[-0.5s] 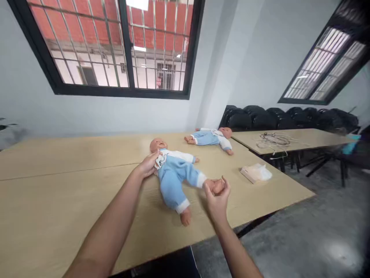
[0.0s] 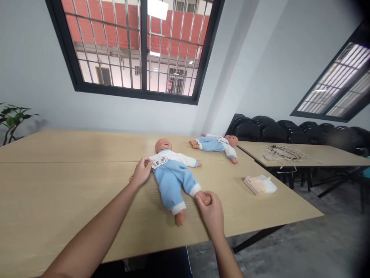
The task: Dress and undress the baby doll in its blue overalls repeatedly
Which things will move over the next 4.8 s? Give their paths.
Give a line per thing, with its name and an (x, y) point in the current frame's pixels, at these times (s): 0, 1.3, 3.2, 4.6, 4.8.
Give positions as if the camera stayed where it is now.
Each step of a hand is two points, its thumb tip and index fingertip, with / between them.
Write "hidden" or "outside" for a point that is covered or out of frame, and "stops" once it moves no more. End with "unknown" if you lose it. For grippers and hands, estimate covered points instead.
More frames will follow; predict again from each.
baby doll in white top: (171, 168) (167, 170) (153, 172) (145, 180) (145, 181)
blue doll overalls: (172, 178) (173, 179) (150, 179) (138, 186) (137, 188)
left hand: (154, 161)/(152, 162) (157, 175)/(161, 171) (135, 188)/(132, 177) (102, 216)/(105, 206) (92, 219)/(93, 207)
right hand: (198, 196)/(202, 195) (179, 211)/(182, 201) (177, 195)/(176, 188) (157, 193)/(158, 191) (173, 184)/(171, 182)

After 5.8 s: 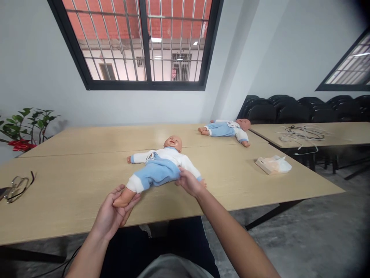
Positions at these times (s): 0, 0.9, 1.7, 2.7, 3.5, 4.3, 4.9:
baby doll in white top: (161, 165) (165, 168) (171, 167) (176, 159) (177, 165) stops
blue doll overalls: (157, 171) (163, 175) (170, 172) (178, 165) (179, 173) (180, 171) (183, 171)
left hand: (123, 191)/(126, 186) (131, 200)/(135, 194) (168, 206)/(167, 198) (167, 157)/(167, 157) (169, 160)/(169, 161) (171, 163)/(170, 156) (170, 164)/(167, 165)
right hand: (177, 173)/(174, 172) (187, 163)/(187, 167) (179, 184)/(187, 173) (186, 164)/(187, 152) (158, 160)/(152, 158) (157, 149)/(156, 150) (170, 139)/(168, 139)

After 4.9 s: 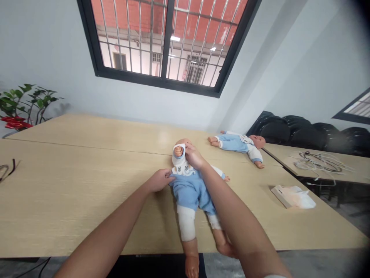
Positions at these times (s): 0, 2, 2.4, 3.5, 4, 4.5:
baby doll in white top: (188, 179) (194, 181) (192, 184) (192, 188) (189, 190) (187, 191)
blue doll overalls: (191, 190) (198, 192) (198, 196) (196, 199) (193, 204) (190, 204)
left hand: (176, 178)/(172, 178) (172, 172)/(172, 170) (175, 174)/(172, 172) (172, 172)/(172, 171) (167, 174)/(168, 172) (170, 175)/(171, 173)

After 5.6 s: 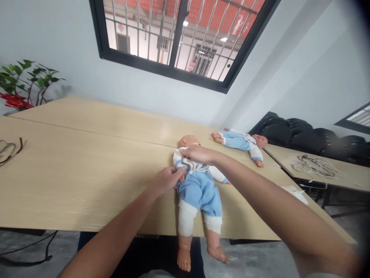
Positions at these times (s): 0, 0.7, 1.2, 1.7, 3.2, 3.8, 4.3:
left hand: (185, 168)/(181, 179) (184, 175)/(179, 176) (164, 171)/(161, 178) (150, 160)/(149, 162) (204, 164)/(202, 164) (209, 165)/(204, 164) (208, 156)/(207, 155)
right hand: (178, 152)/(185, 161) (174, 152)/(180, 153) (191, 145)/(196, 151) (208, 170)/(207, 174) (222, 180)/(225, 178) (231, 170)/(248, 167) (230, 169)/(229, 165)

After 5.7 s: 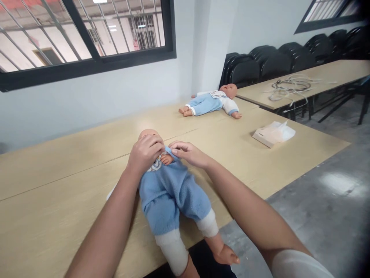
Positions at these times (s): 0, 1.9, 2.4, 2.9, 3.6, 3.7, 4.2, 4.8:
baby doll in white top: (165, 182) (175, 182) (180, 176) (167, 168) (175, 169) (176, 170) (177, 169) (177, 173)
blue doll overalls: (169, 193) (182, 198) (183, 187) (169, 176) (178, 177) (178, 177) (182, 183) (182, 178)
left hand: (164, 147)/(163, 151) (195, 171)/(197, 164) (181, 155)/(178, 144) (155, 133)/(145, 130) (171, 142)/(163, 132) (176, 145)/(168, 134) (196, 164)/(201, 153) (171, 192)/(172, 190)
right hand: (172, 151)/(169, 153) (177, 141)/(181, 146) (176, 139)/(174, 142) (178, 146)/(176, 147) (181, 148)/(183, 148) (181, 146)/(181, 144) (181, 143)/(180, 142) (199, 131)/(193, 135)

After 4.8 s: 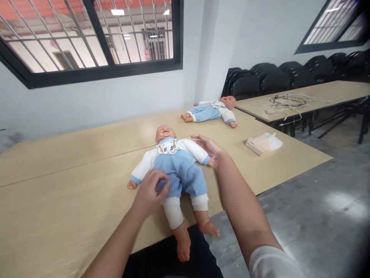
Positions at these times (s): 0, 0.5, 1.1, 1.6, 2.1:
baby doll in white top: (173, 167) (173, 167) (168, 167) (164, 171) (167, 168)
blue doll overalls: (177, 173) (177, 173) (171, 177) (167, 180) (170, 180)
left hand: (167, 182)/(168, 180) (162, 203)/(164, 201) (154, 227)/(157, 230) (159, 234)/(162, 225) (193, 234)/(193, 227)
right hand: (196, 135)/(190, 138) (182, 272)/(171, 241) (171, 229)/(167, 218) (194, 219)/(190, 212) (194, 219)/(191, 220)

